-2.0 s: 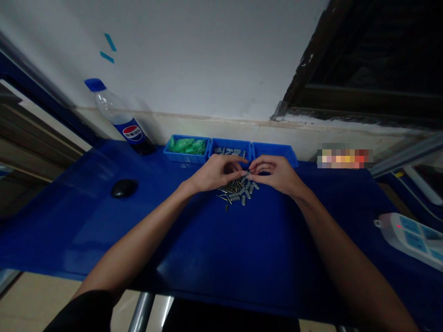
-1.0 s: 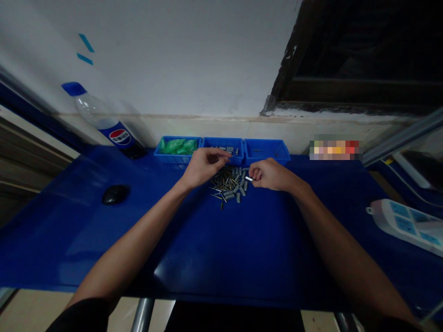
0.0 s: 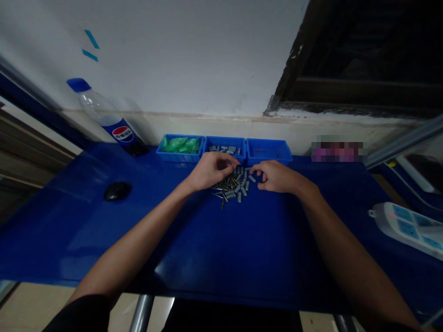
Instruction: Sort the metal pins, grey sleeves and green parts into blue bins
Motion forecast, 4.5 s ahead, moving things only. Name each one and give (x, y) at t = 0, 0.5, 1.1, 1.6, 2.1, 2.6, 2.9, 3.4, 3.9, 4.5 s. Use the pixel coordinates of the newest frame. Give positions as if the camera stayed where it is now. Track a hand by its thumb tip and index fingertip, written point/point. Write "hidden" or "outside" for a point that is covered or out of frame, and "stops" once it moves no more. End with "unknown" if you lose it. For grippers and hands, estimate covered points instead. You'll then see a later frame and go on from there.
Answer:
grey sleeve: (252, 178) (248, 170) (227, 156) hidden hidden hidden hidden hidden hidden hidden
grey sleeve: hidden hidden (245, 175) (245, 175) (257, 175) (244, 169) (231, 157) hidden hidden hidden
grey sleeve: hidden hidden hidden hidden hidden hidden hidden hidden (251, 179) (245, 167)
left hand: (235, 169)/(240, 167) (235, 169)/(240, 168) (232, 159)/(231, 153) (231, 158)/(235, 154) (233, 161)/(238, 157) (245, 171)/(247, 168) (234, 161)/(234, 156) (231, 158)/(233, 154) (233, 160)/(236, 157) (243, 169)/(245, 165)
right hand: (258, 186)/(248, 178) (255, 182)/(249, 180) (247, 175)/(241, 170) (258, 175)/(246, 173) (263, 179)/(255, 177) (244, 176)/(256, 168) (249, 175)/(244, 174) (252, 179)/(241, 180) (255, 179)/(251, 180) (244, 169)/(247, 165)

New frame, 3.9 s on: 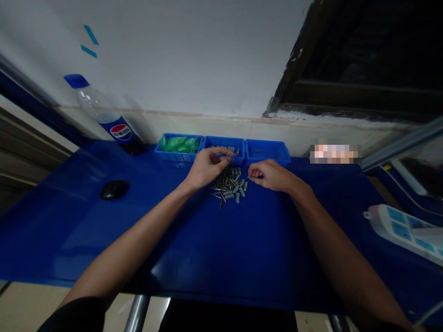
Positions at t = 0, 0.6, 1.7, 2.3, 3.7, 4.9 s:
grey sleeve: (250, 179) (244, 168) hidden hidden hidden hidden
grey sleeve: (245, 186) (245, 186) (245, 186) (245, 186) (246, 187) (244, 168)
left hand: (232, 160)/(235, 157) (241, 169)/(244, 166) (230, 158)/(231, 158) (232, 160)/(233, 160) (230, 157)/(233, 152) (244, 170)/(244, 168)
right hand: (253, 180)/(249, 180) (243, 169)/(246, 165) unknown

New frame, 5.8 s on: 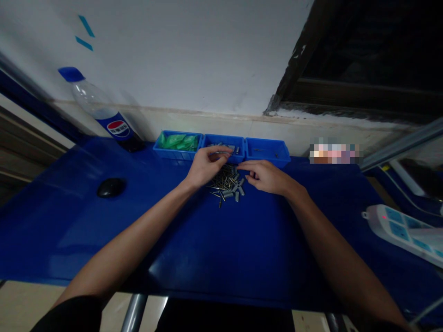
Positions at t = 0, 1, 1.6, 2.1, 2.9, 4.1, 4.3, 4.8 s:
grey sleeve: hidden (249, 177) (244, 166) (229, 153) hidden hidden hidden hidden
grey sleeve: (241, 191) (241, 191) (241, 191) (241, 191) (241, 191) (241, 164) (231, 158) hidden
left hand: (230, 157)/(233, 153) (231, 160)/(236, 157) (243, 170)/(244, 167) (231, 158)/(232, 152) (230, 159)/(235, 157) (239, 166)/(241, 161) (234, 160)/(233, 155) (232, 159)/(234, 158)
right hand: (248, 177)/(233, 172) (254, 180)/(250, 179) (239, 172)/(244, 165) (242, 173)/(244, 172) (246, 190)/(240, 190) (242, 167)/(244, 162) (242, 179)/(245, 172) (247, 190)/(244, 186)

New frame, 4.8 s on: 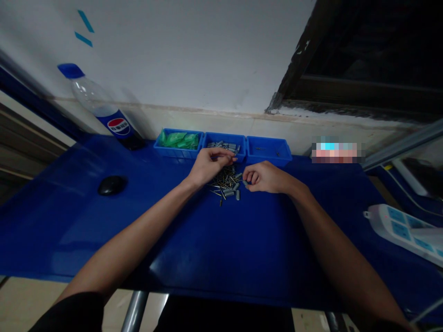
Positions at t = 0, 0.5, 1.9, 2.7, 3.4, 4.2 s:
grey sleeve: (245, 184) (246, 166) hidden hidden hidden hidden
grey sleeve: hidden hidden (240, 174) (240, 167) (239, 161) (225, 152)
left hand: (233, 158)/(235, 157) (234, 161)/(237, 159) (227, 151)/(228, 151) (230, 154)/(232, 153) (236, 161)/(236, 158) (227, 154)/(230, 152)
right hand: (248, 189)/(244, 184) (246, 169)/(250, 166) (246, 180)/(237, 178) (246, 176)/(237, 172) (238, 165)/(242, 158) (245, 171)/(236, 165)

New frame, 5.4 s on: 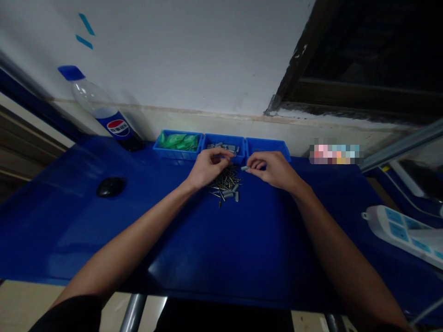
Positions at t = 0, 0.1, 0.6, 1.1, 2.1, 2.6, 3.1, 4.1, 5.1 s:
grey sleeve: (244, 168) (242, 165) (239, 162) (225, 153) hidden hidden hidden hidden hidden
grey sleeve: (237, 196) (237, 196) (237, 196) (237, 196) (237, 194) (238, 190) (240, 181) (224, 151) hidden
left hand: (231, 160)/(235, 158) (235, 162)/(237, 159) (238, 163)/(236, 160) (228, 155)/(228, 152) (230, 165)/(234, 163) (231, 166)/(235, 164) (229, 165)/(234, 162) (229, 154)/(228, 145) (231, 158)/(232, 157)
right hand: (246, 171)/(247, 171) (244, 168)/(247, 168) (239, 168)/(244, 165) (241, 174)/(242, 172) (237, 201)/(237, 194) (242, 195)/(237, 191) (240, 185)/(240, 182) (237, 171)/(241, 167) (240, 191)/(235, 190)

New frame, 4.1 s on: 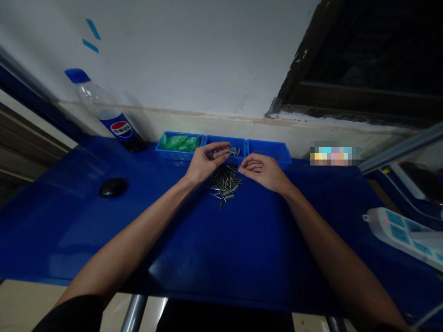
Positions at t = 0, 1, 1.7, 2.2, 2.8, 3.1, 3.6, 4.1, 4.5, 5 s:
grey sleeve: (235, 188) (236, 188) (238, 183) (237, 197) (236, 196) (238, 192) (241, 167) (226, 156) hidden hidden
left hand: (230, 156)/(230, 147) (232, 159)/(234, 158) (232, 159)/(233, 158) (232, 160)/(234, 159) (233, 160)/(234, 159) (233, 160)/(235, 159) (233, 163)/(236, 160) (231, 160)/(231, 153) stops
right hand: (238, 172)/(242, 169) (241, 192)/(236, 191) (242, 188)/(240, 185) (243, 187)/(236, 186) (241, 203)/(240, 197) (241, 198)/(237, 194) (239, 169)/(242, 168) (235, 178)/(239, 174) (231, 200)/(226, 200) (236, 196)/(232, 197)

